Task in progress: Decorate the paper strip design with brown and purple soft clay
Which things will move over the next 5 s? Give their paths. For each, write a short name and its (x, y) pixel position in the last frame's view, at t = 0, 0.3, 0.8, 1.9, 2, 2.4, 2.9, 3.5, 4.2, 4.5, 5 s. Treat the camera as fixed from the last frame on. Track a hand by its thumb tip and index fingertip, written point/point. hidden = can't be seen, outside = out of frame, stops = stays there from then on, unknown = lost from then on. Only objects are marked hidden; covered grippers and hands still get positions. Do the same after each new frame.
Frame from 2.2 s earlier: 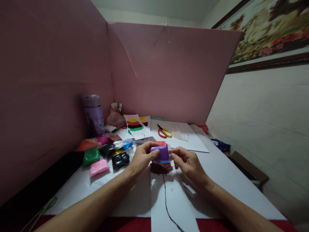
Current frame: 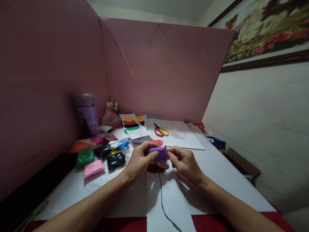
purple soft clay packet: (158, 155) (158, 154) (159, 155) (158, 158) (158, 158) (158, 159) stops
left hand: (160, 152)/(158, 148) (160, 151)/(158, 147) (161, 153)/(159, 148) (164, 154)/(161, 151) (164, 154)/(162, 151) (163, 157)/(162, 155) (164, 159)/(161, 158) (165, 159)/(161, 159) (165, 158)/(160, 158) (164, 157)/(159, 157) (162, 156)/(157, 156)
right hand: (167, 152)/(164, 155) (167, 154)/(164, 155) (168, 153)/(166, 157) (167, 154)/(169, 161) (167, 155)/(168, 161) (167, 159)/(167, 165) (166, 160)/(166, 168) (166, 161)/(166, 168) (165, 162)/(164, 168) stops

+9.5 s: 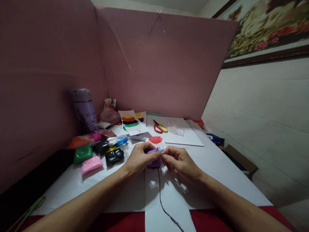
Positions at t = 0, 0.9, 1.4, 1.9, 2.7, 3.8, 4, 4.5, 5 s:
left hand: (162, 153)/(156, 154) (161, 152)/(156, 153) (161, 151)/(155, 152) (161, 150)/(155, 152) (161, 152)/(156, 153) (162, 151)/(156, 153) (163, 153)/(156, 153) (165, 160)/(161, 158) (164, 158)/(159, 158)

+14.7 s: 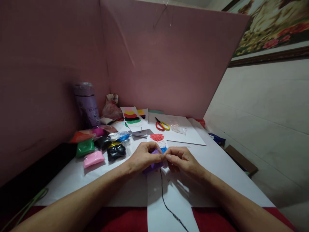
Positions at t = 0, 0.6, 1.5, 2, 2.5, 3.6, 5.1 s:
purple soft clay packet: (154, 162) (154, 162) (159, 157) (160, 150) (158, 146) (161, 144) (158, 147)
left hand: (167, 156)/(162, 157) (169, 156)/(162, 157) (168, 162)/(166, 155) (171, 158)/(164, 164) (162, 156)/(159, 163) (162, 157)/(158, 165) (161, 143)/(161, 137)
right hand: (165, 156)/(167, 164) (165, 158)/(166, 164) (164, 152)/(169, 157) (169, 153)/(169, 158) (168, 154)/(167, 158) (170, 156)/(169, 165) (173, 152)/(165, 146)

